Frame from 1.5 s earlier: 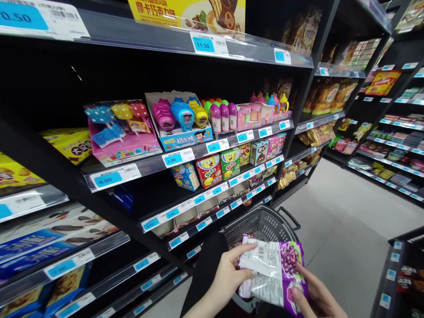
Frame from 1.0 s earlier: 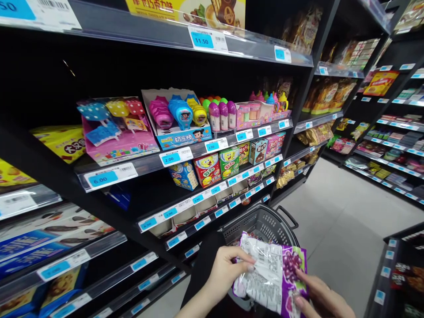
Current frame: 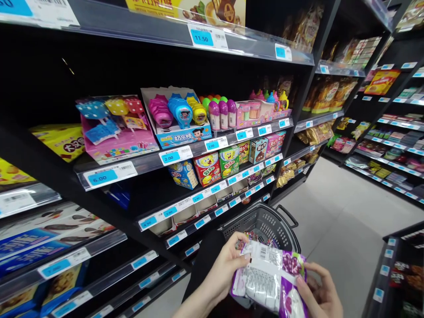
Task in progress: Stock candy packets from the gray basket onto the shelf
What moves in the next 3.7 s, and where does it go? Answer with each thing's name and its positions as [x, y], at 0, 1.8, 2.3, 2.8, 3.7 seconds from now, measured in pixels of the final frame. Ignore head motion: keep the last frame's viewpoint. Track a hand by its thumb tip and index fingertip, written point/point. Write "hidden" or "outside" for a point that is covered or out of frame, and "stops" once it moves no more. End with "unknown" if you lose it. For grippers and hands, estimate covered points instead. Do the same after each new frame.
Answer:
purple grape candy packet: hidden [275, 242] [275, 242] [276, 236] [279, 258]

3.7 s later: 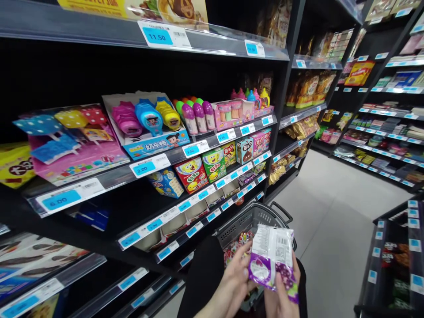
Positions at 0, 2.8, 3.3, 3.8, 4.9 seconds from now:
purple grape candy packet: [272, 259] [261, 277] [266, 243] [259, 260] [269, 275]
left hand: [249, 263]/[252, 239] [236, 268]/[237, 264] [253, 296]/[250, 239] [234, 293]/[236, 257] [230, 260]/[241, 248]

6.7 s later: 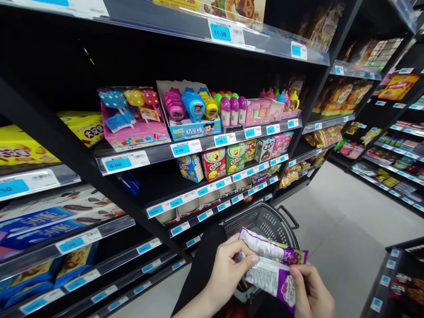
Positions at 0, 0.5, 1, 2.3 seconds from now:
purple grape candy packet: [272, 268] [285, 276] [279, 266] [274, 273]
left hand: [257, 257]/[255, 262] [254, 261]/[259, 250] [257, 252]/[254, 270] [254, 244]/[249, 253]
right hand: [292, 270]/[290, 274] [319, 281]/[306, 267] [305, 274]/[310, 289] [295, 270]/[292, 257]

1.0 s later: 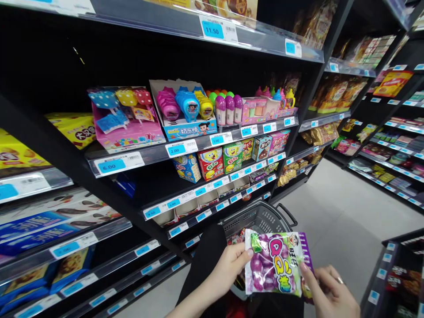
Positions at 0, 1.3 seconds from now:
purple grape candy packet: [277, 263] [271, 271]
left hand: [254, 251]/[252, 268] [252, 242]/[247, 251]
right hand: [302, 271]/[307, 285] [292, 267]/[289, 254]

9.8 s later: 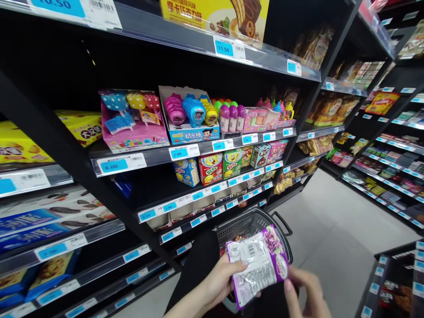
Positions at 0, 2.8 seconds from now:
purple grape candy packet: [257, 264] [266, 279]
left hand: [250, 264]/[257, 249] [247, 266]/[245, 243]
right hand: [282, 281]/[283, 269] [292, 284]/[297, 264]

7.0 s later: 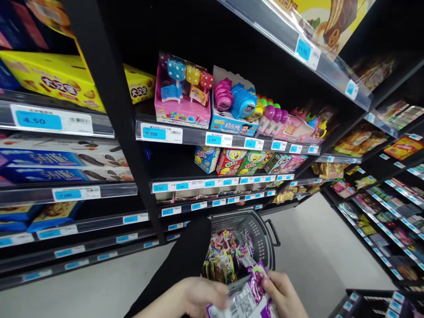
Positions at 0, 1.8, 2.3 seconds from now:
purple grape candy packet: [244, 298] [263, 288] [270, 296]
left hand: [234, 304]/outside [248, 270]/[245, 277] [241, 279]/[253, 271]

